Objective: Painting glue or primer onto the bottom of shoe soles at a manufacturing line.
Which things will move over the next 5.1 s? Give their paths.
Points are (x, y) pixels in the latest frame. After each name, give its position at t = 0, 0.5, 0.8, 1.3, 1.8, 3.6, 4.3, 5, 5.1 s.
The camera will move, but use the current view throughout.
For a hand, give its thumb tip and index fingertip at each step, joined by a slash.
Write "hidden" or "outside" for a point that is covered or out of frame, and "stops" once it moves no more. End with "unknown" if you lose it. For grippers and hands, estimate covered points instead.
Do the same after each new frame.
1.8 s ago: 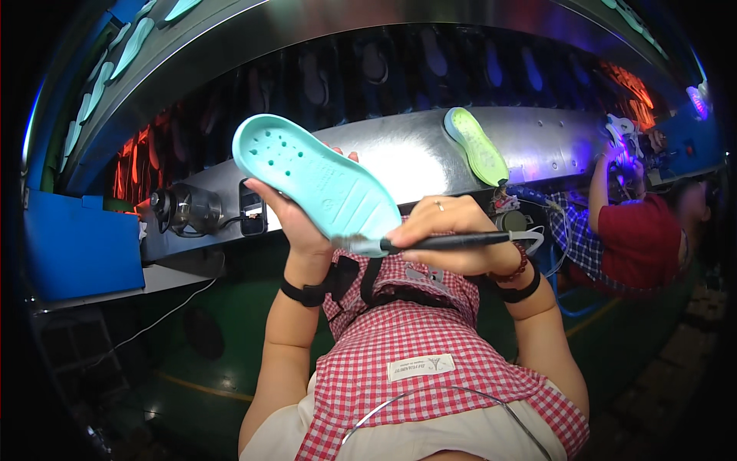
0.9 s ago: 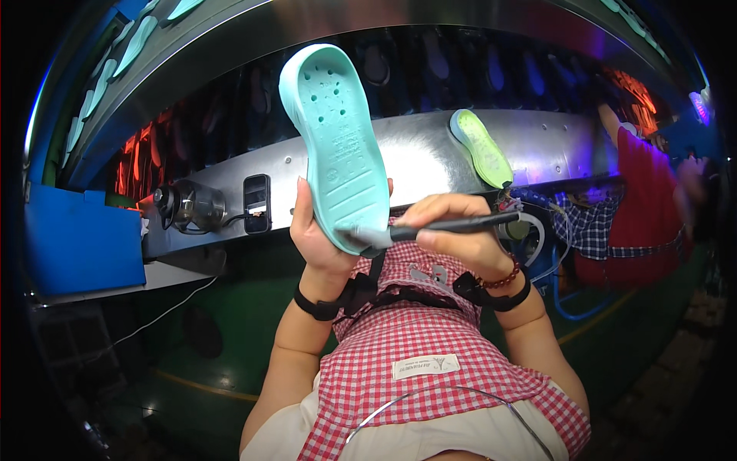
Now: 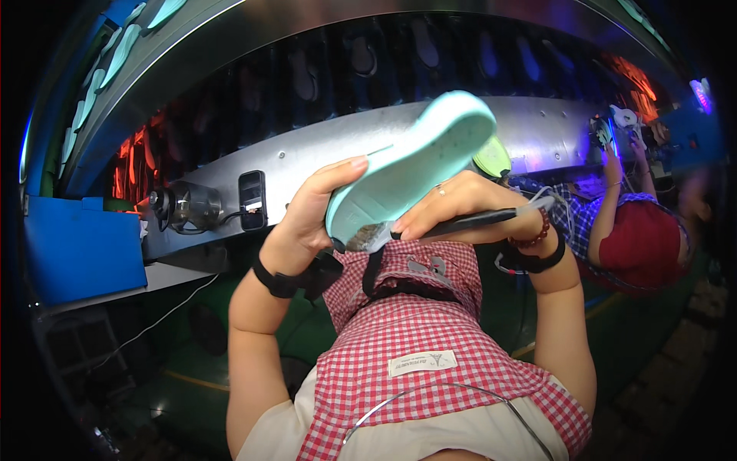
black-handled glue brush: (432, 228) (463, 225) (467, 206) (453, 164) (495, 172) (476, 176) (455, 166) (414, 210) (423, 214)
turquoise shoe sole: (409, 171) (400, 199) (389, 191) (388, 169) (340, 92) outside stops
turquoise shoe sole: hidden hidden hidden hidden outside outside (388, 160) (336, 170) (336, 173)
left hand: (358, 155)/(389, 159) (363, 179)/(385, 186) (356, 177)/(377, 181) (357, 171)/(391, 170) (276, 94)/(329, 81) outside (318, 148)/(385, 145) (286, 167)/(332, 144) (283, 167)/(338, 145)
right hand: (431, 245)/(415, 235) (464, 240)/(443, 234) (470, 221)/(451, 208) (444, 169)/(434, 160) (507, 173)/(492, 161) (474, 178)/(471, 168) (456, 167)/(447, 155) (401, 223)/(392, 210) (417, 230)/(405, 216)

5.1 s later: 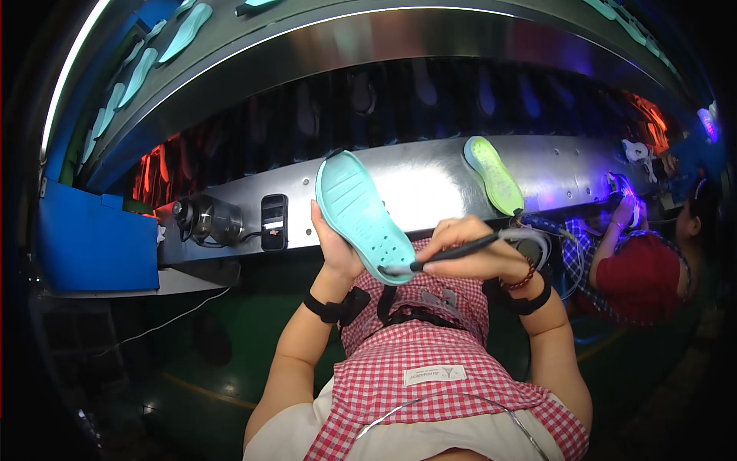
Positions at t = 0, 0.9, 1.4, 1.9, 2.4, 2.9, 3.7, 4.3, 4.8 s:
black-handled glue brush: (438, 256) (439, 263) (435, 234) (461, 274) (466, 264) (470, 261) (443, 278) (440, 232) (442, 241)
turquoise shoe sole: (363, 217) (343, 207) (359, 177) (427, 216) (410, 241) (359, 220) (352, 217) (360, 173) (363, 164)
left hand: (311, 202)/(363, 184) (281, 208)/(327, 169) (308, 207)/(361, 175) (381, 210)/(411, 210) (362, 224)/(392, 232) (307, 185)/(365, 177) (276, 209)/(337, 165) (296, 211)/(361, 167) (305, 198)/(358, 163)
right hand: (431, 270)/(422, 256) (436, 276)/(424, 260) (440, 235)/(428, 225) (458, 293)/(442, 282) (469, 281)/(456, 272) (464, 271)/(459, 252) (428, 295)/(416, 278) (447, 233)/(434, 219) (433, 257)/(422, 238)

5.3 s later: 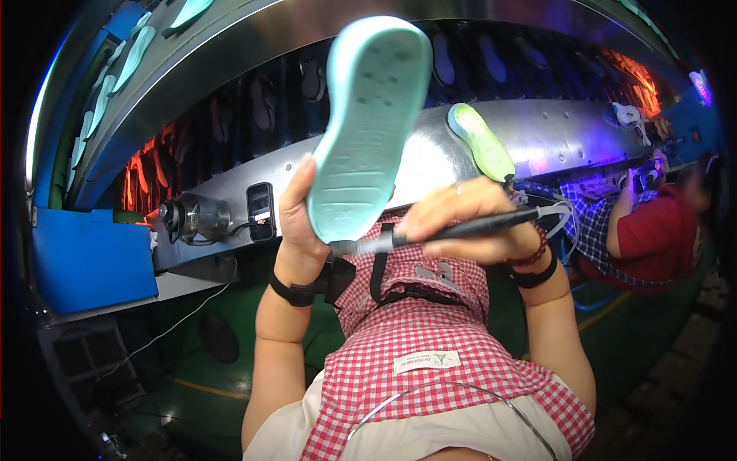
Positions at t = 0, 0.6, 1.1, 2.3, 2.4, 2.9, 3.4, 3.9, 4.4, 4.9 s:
black-handled glue brush: (435, 232) (451, 229) (451, 217) (480, 164) (481, 164) (485, 177) (481, 183) (487, 169) (485, 193) (413, 144)
turquoise shoe sole: (366, 129) (393, 205) (366, 194) outside stops
turquoise shoe sole: hidden hidden hidden outside outside outside outside outside (382, 180) (392, 189)
left hand: (288, 155)/(346, 131) (357, 189)/(378, 192) (338, 189)/(360, 182) outside outside outside outside outside (348, 173)/(391, 175) (340, 176)/(387, 159)
right hand: (427, 256)/(416, 238) (456, 247)/(436, 240) (450, 236)/(431, 220) (489, 165)/(479, 156) (490, 165)/(479, 156) (491, 179)/(483, 173) (487, 184)/(478, 176) (487, 175)/(486, 162) (485, 199)/(484, 183) (403, 148)/(398, 139)

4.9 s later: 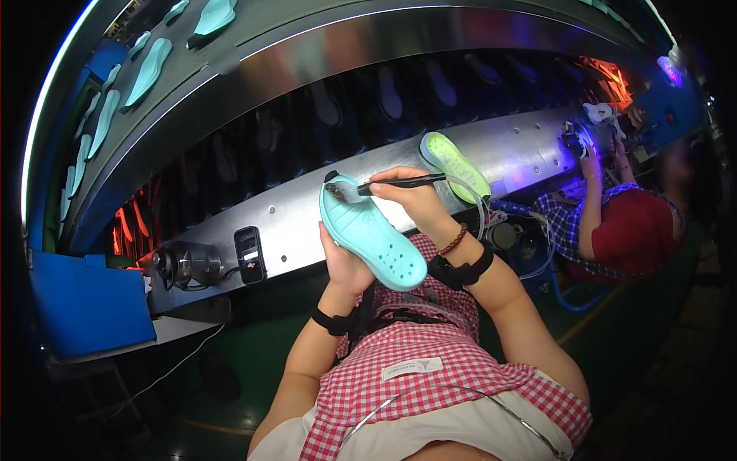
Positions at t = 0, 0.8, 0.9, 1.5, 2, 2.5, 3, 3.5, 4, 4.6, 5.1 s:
black-handled glue brush: (386, 186) (402, 232) (395, 220) (408, 233) (405, 249) (422, 253) (438, 250) (413, 232) (404, 238) (405, 250) (388, 250)
turquoise shoe sole: (370, 233) (349, 235) (347, 232) (295, 214) (334, 181) (390, 220) (367, 239) (341, 239) (329, 246) (289, 233) (298, 196)
left hand: (320, 222)/(363, 201) (292, 221)/(337, 193) (288, 220)/(334, 192) (231, 238)/(276, 177) (300, 221)/(345, 194) (345, 219)/(376, 216) (316, 233)/(347, 232) (287, 210)/(345, 192) (265, 229)/(325, 196) (214, 236)/(272, 179) (263, 231)/(306, 187)
right hand: (376, 191)/(371, 183) (386, 244)/(375, 231) (386, 243)/(374, 230) (403, 255)/(392, 241) (401, 253)/(389, 243) (420, 278)/(402, 268) (437, 262)/(421, 251) (406, 249)/(398, 233) (391, 265)/(382, 249) (406, 266)/(392, 255) (385, 259)/(375, 245)

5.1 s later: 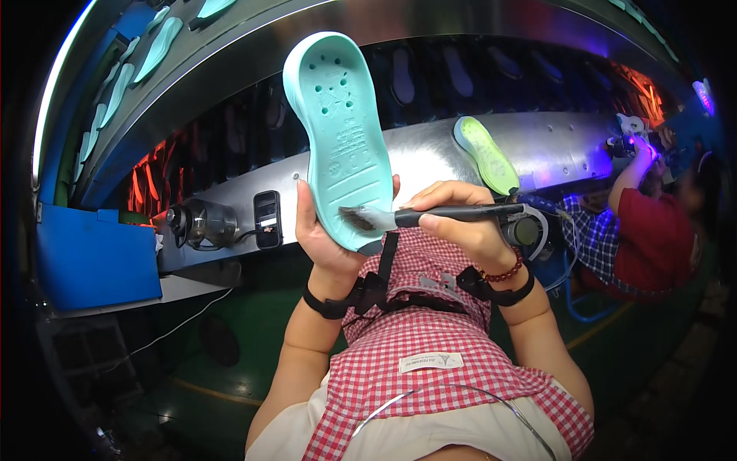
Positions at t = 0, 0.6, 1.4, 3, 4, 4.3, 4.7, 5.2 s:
black-handled glue brush: (426, 216) (430, 239) (466, 226) (486, 180) (490, 191) (482, 191) (479, 197) (501, 183)
turquoise shoe sole: (342, 142) (352, 128) (401, 211) outside outside stops
left hand: (293, 183)/(345, 142) (293, 161)/(349, 134) (381, 192)/(398, 196) outside outside outside outside outside
right hand: (422, 224)/(413, 209) (424, 261)/(409, 244) (466, 241)/(447, 234) (496, 179)/(487, 170) (493, 192)/(488, 185) (485, 192)/(480, 185) (482, 197)/(477, 192) (498, 187)/(498, 175)

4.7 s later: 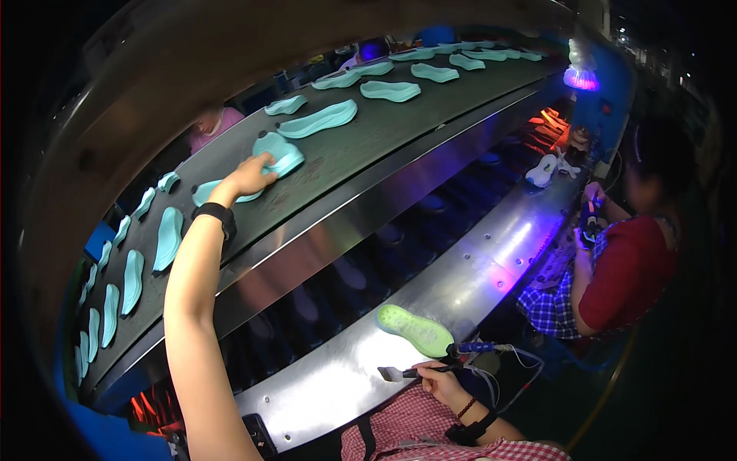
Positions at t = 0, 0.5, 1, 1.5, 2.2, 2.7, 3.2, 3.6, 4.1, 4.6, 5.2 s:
black-handled glue brush: (418, 372) (425, 362) (402, 360) (329, 389) (327, 432) (335, 431) (346, 437) (349, 444) (353, 450) (370, 446) (341, 424)
turquoise shoe sole: (225, 191) (233, 245) (307, 425) (332, 421) (322, 423) (285, 413) (268, 413) (293, 392) (340, 420) (326, 428) (307, 428)
left hand: (275, 178)/(273, 162) (219, 270)/(220, 265) (278, 428)/(321, 412) (286, 417)/(319, 402) (270, 419)/(295, 400) (237, 431)/(259, 397) (220, 435)/(242, 398) (268, 426)/(296, 405) (295, 428)/(328, 415) (275, 435)/(306, 431) (252, 422)/(292, 401)
right hand: (421, 371)/(415, 369) (423, 367)/(419, 356) (406, 362)/(398, 352) (323, 395)/(319, 386) (318, 443)/(311, 434) (332, 440)/(318, 432) (350, 447)/(336, 440) (344, 454)/(332, 445) (359, 460)/(341, 457) (378, 454)/(358, 452) (335, 432)/(328, 423)

